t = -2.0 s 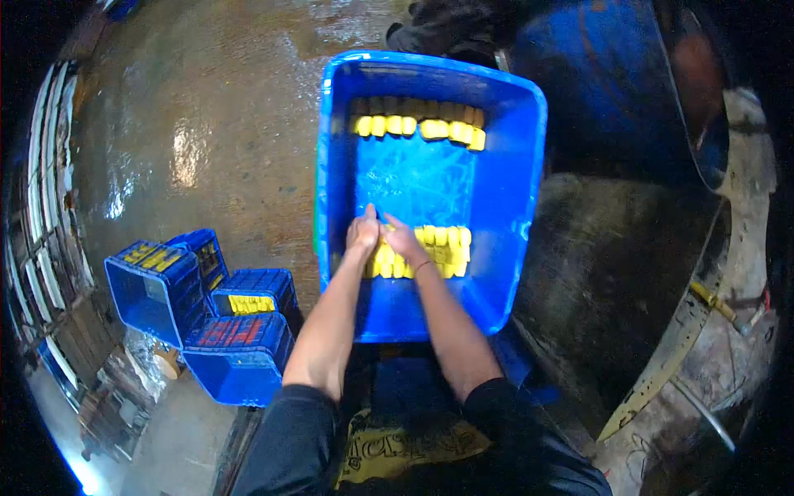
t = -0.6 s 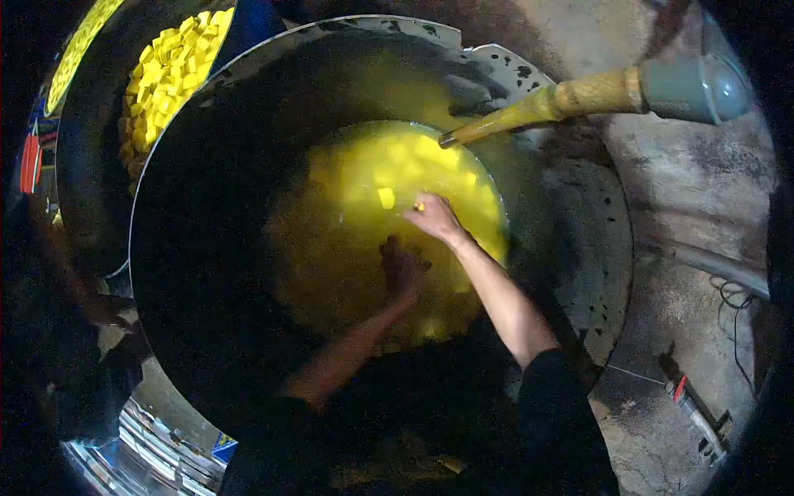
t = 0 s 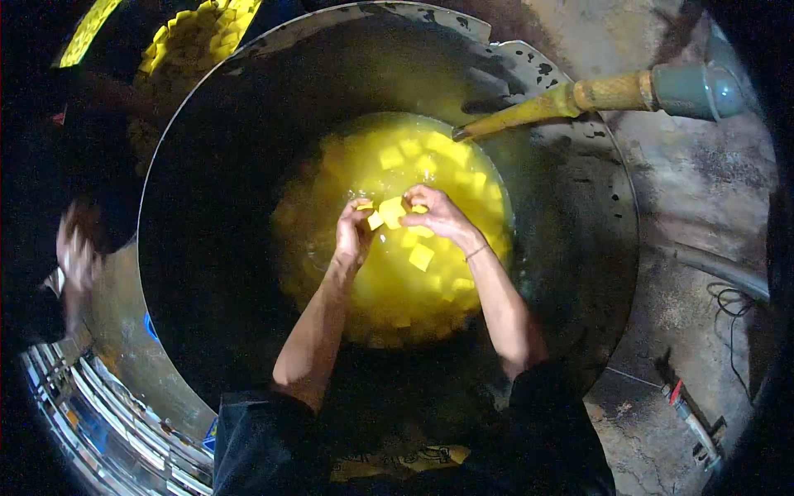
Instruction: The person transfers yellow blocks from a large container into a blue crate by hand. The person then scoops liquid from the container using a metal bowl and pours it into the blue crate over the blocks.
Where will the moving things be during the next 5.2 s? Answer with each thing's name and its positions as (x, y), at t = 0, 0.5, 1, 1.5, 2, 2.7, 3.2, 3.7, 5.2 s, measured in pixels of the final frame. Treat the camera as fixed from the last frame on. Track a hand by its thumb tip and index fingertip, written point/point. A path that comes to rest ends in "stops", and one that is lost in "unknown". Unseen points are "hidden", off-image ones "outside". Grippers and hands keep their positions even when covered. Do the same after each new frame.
bunch of yellow blocks: (390, 212) (386, 229) (84, 320) (186, 419) (237, 319) hidden hidden hidden hidden
left hand: (367, 209)/(370, 201) (372, 210)/(381, 200) (49, 320)/(28, 261) (181, 392)/(175, 373) (222, 321)/(240, 310) (141, 409)/(115, 393) (371, 301)/(370, 291) (421, 247)/(414, 241) (239, 156)/(261, 137)
right hand: (402, 221)/(402, 209) (382, 219)/(387, 198) (385, 268)/(381, 251) (194, 451)/(171, 435) (227, 334)/(237, 315) (235, 479)/(216, 460) (400, 311)/(398, 303) (427, 205)/(430, 191) (369, 291)/(371, 281)

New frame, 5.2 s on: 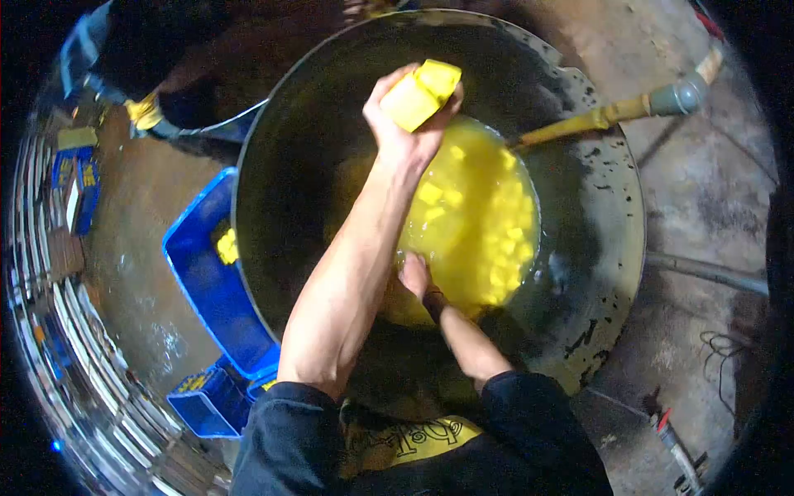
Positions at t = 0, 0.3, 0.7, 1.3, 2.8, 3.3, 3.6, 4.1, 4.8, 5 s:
bunch of yellow blocks: (419, 95) (179, 128) (201, 317) (236, 286) hidden hidden hidden hidden hidden hidden
bunch of yellow blocks: hidden hidden hidden hidden hidden hidden (463, 190) (451, 199) (228, 74) (143, 230)
left hand: (393, 72)/(416, 66) (137, 124)/(157, 83) (204, 289)/(219, 265) (216, 319)/(235, 310) (410, 258)/(404, 250) (426, 215)/(425, 213) (437, 183)/(440, 180) (446, 185)/(462, 180) (174, 66)/(198, 12) (118, 231)/(116, 197)
right hand: (401, 263)/(405, 255) (381, 273)/(380, 261) (191, 360)/(180, 332) (228, 293)/(242, 278) (430, 273)/(429, 267) (454, 162)/(458, 155) (473, 186)/(472, 182) (460, 181)/(467, 177) (440, 229)/(435, 217) (371, 267)/(342, 237)

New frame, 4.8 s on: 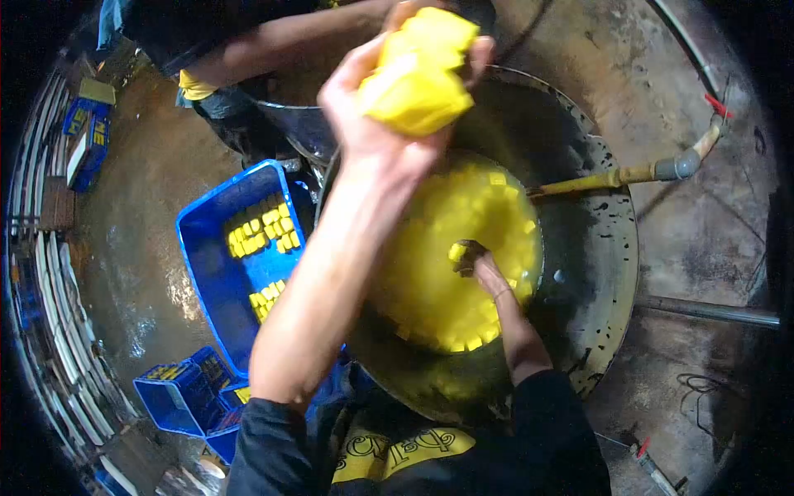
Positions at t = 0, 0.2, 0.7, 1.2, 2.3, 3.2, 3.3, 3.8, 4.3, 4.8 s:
bunch of yellow blocks: (419, 72) (239, 175) (240, 320) (235, 294) hidden hidden hidden hidden hidden hidden
bunch of yellow blocks: hidden hidden hidden hidden hidden hidden hidden (490, 223) (491, 231) (523, 162)
left hand: (373, 37)/(412, 7) (203, 167)/(216, 129) (241, 297)/(253, 281) (221, 310)/(233, 297) (254, 179)/(257, 161) (450, 296)/(447, 295) (454, 272)/(465, 268) (486, 231)/(491, 227) (470, 217)/(478, 218) (515, 140)/(527, 133)
right hand: (464, 256)/(459, 246) (445, 267)/(420, 238) (223, 334)/(213, 298) (229, 290)/(230, 291) (252, 355)/(253, 324) (468, 299)/(463, 298) (490, 273)/(486, 272) (502, 217)/(507, 213) (484, 226)/(491, 221) (463, 275)/(467, 268)

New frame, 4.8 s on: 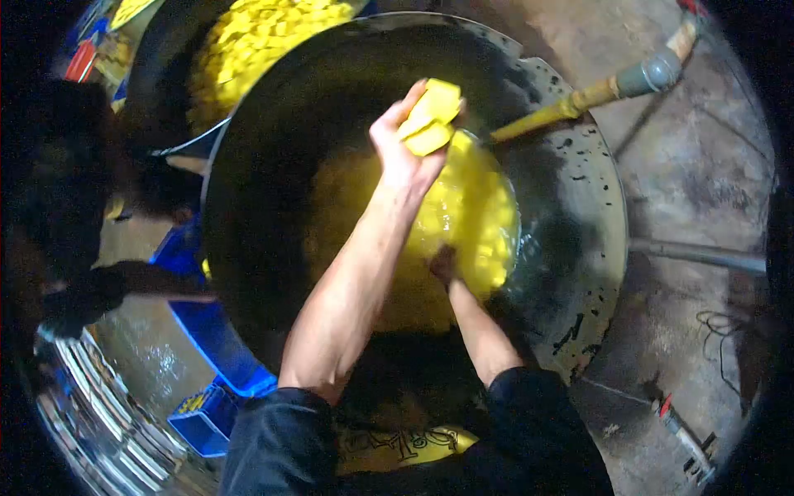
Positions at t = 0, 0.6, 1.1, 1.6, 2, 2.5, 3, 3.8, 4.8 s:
bunch of yellow blocks: (429, 118) (172, 320) (229, 332) (235, 312) hidden hidden hidden hidden hidden
bunch of yellow blocks: hidden hidden hidden hidden hidden hidden (451, 238) (431, 204) (408, 164)
left hand: (410, 95)/(424, 82) (152, 323)/(144, 282) (209, 327)/(228, 310) (252, 328)/(241, 319) (172, 273)/(162, 262) (415, 265)/(410, 264) (408, 265)/(411, 257) (414, 203)/(420, 192) (392, 153)/(400, 135)
right hand: (428, 249)/(432, 241) (227, 425)/(204, 397) (215, 342)/(220, 330) (224, 309)/(236, 296) (177, 380)/(169, 350) (444, 284)/(442, 280) (446, 246)/(446, 228) (447, 206)/(442, 203) (421, 211)/(431, 206)

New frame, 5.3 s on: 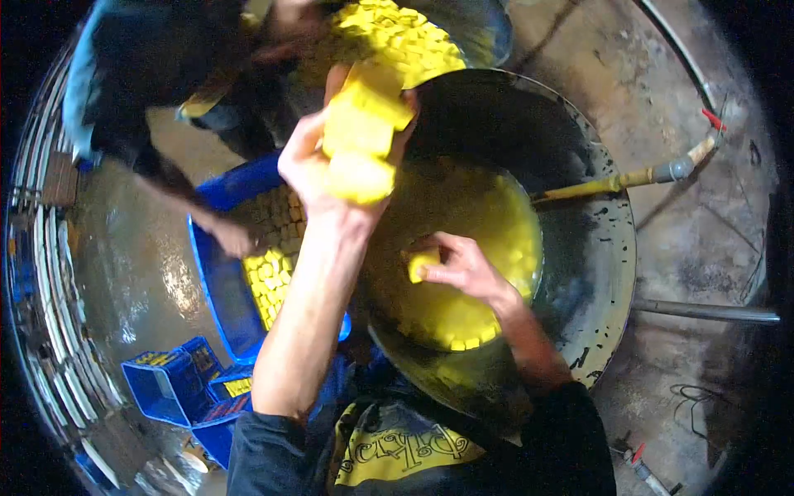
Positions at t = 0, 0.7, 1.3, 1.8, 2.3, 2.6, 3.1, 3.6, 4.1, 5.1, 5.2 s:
bunch of yellow blocks: (363, 131) (275, 306) hidden hidden hidden hidden hidden hidden hidden hidden hidden
metal bowl: hidden hidden hidden (564, 345) (554, 338) (549, 339) (522, 340) (480, 416) (329, 354) (284, 338) (325, 378)
left hand: (325, 114)/(341, 67) (252, 289)/(284, 284) (308, 295)/(318, 302) (456, 382)/(438, 356) (492, 361)/(478, 346) (498, 363)/(483, 348) (499, 379)/(482, 362) (486, 438)/(488, 415) (267, 295)/(254, 280) (273, 280)/(256, 262) (280, 291)/(263, 276)
right hand: (423, 273)/(415, 251) (258, 319)/(265, 300) (309, 354)/(314, 334) (530, 359)/(528, 359) (545, 347)/(545, 341) (539, 356)/(537, 354) (509, 357)/(509, 353) (481, 434)/(479, 428) (360, 390)/(358, 378) (307, 372)/(329, 348) (346, 407)/(371, 388)

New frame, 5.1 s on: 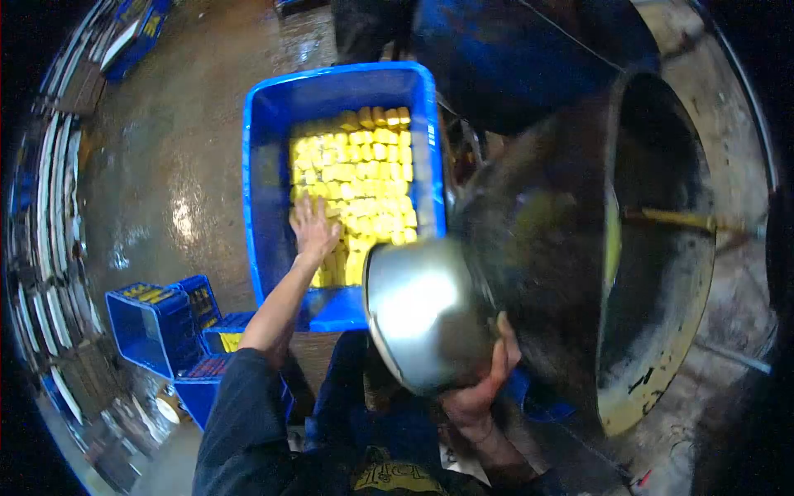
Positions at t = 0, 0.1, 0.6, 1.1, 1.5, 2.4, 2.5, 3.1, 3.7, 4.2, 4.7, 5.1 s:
metal bowl: (428, 316) (467, 379) (565, 387) (554, 397) (499, 414) (355, 207) (345, 203) (637, 282) (601, 262) (599, 260) hidden (619, 277)
left hand: (337, 225)/(319, 197) (352, 241)/(333, 216) (407, 342)/(393, 332) (445, 339)/(429, 327) (416, 294)/(404, 277) (340, 216)/(324, 197) (340, 215)/(324, 196) (742, 259)/(761, 245) (527, 261)/(522, 243) (618, 336)/(612, 319) (623, 431)/(618, 415) (564, 256)/(559, 232)
right hand: (427, 367)/(505, 338) (454, 414)/(519, 393) (550, 385)/(567, 390) (542, 409)/(538, 405) (506, 436)/(500, 425) (382, 239)/(399, 193) (370, 247)/(382, 194) (638, 294)/(665, 257) (585, 262)/(596, 236) (617, 262)/(609, 259) unknown

